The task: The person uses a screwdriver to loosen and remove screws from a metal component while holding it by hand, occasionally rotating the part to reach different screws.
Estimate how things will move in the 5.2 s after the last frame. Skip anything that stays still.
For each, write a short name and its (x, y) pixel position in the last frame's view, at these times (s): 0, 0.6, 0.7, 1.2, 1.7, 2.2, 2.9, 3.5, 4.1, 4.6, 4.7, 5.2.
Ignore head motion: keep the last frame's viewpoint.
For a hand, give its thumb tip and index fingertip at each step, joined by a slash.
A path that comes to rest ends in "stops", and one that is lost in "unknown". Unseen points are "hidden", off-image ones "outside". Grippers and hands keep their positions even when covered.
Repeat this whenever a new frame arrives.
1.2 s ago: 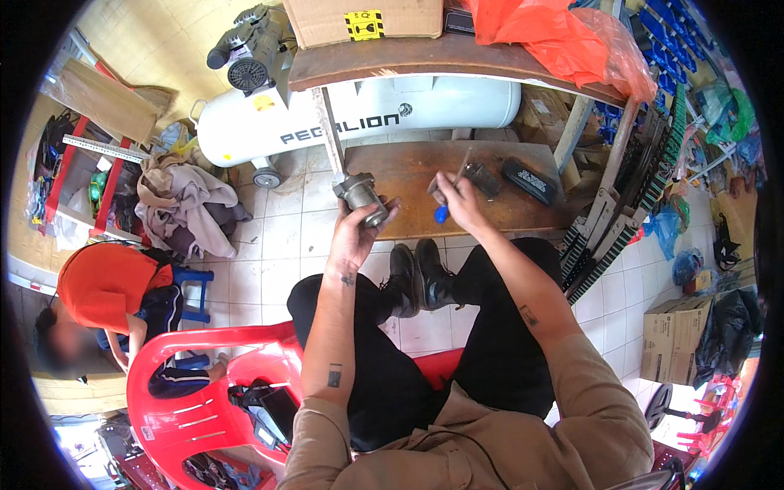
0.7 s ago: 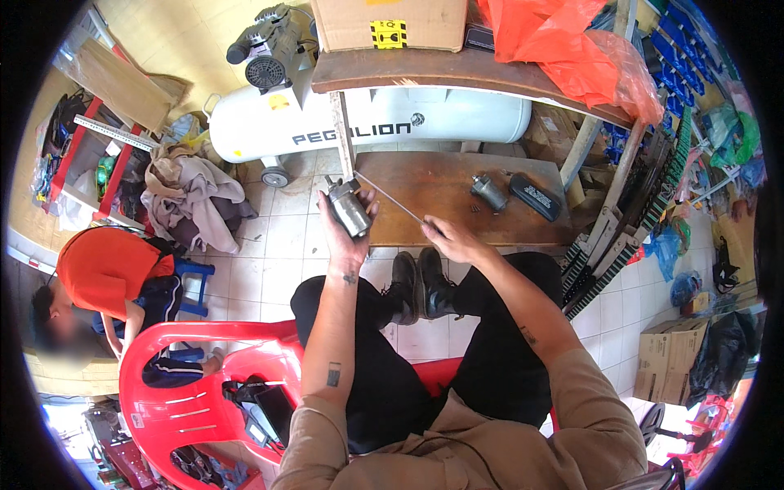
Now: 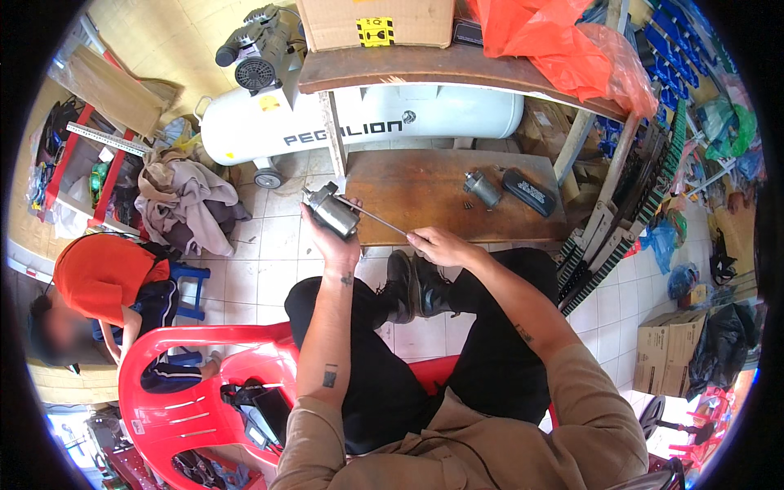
cylindrical metal starter motor: (331, 211) (333, 211) (333, 211) (330, 210) (350, 212) (356, 219) (363, 220) (374, 222) stops
long blue-handled screwdriver: (397, 230) (398, 234) (397, 235) (396, 247) (407, 272) (411, 266) (418, 250) (424, 252) stops
left hand: (300, 206)/(329, 189) (303, 203)/(331, 190) (303, 202)/(331, 190) (302, 202)/(331, 187) (324, 196)/(359, 187) (332, 205)/(362, 196) (339, 207)/(364, 197) (352, 208)/(372, 198) stops
right hand: (408, 236)/(420, 249) (407, 239)/(420, 256) (407, 240)/(420, 258) (406, 248)/(423, 268) (416, 274)/(435, 295) (419, 272)/(425, 294) (422, 257)/(425, 269) (426, 246)/(425, 257) (421, 251)/(423, 252) (420, 252)/(424, 261) (420, 248)/(423, 251) (424, 248)/(430, 258)

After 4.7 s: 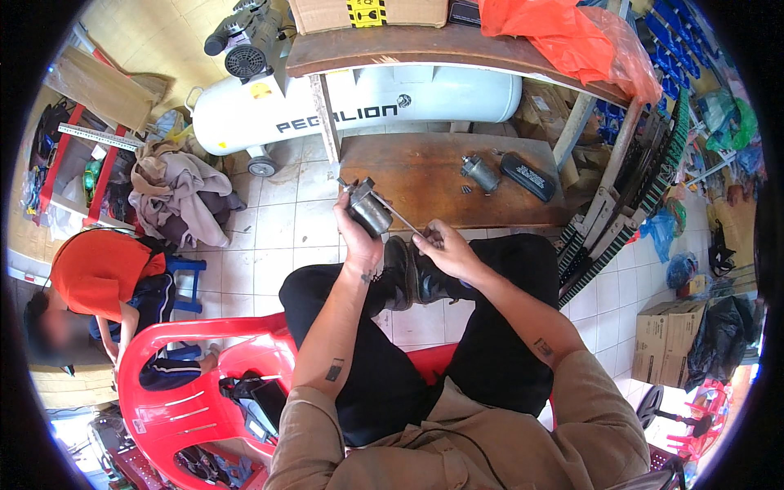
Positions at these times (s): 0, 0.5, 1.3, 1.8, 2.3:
right hand: (417, 235)/(419, 238) (420, 234)/(427, 244) (417, 244)/(420, 254) (417, 241)/(422, 256) (415, 240)/(415, 251)

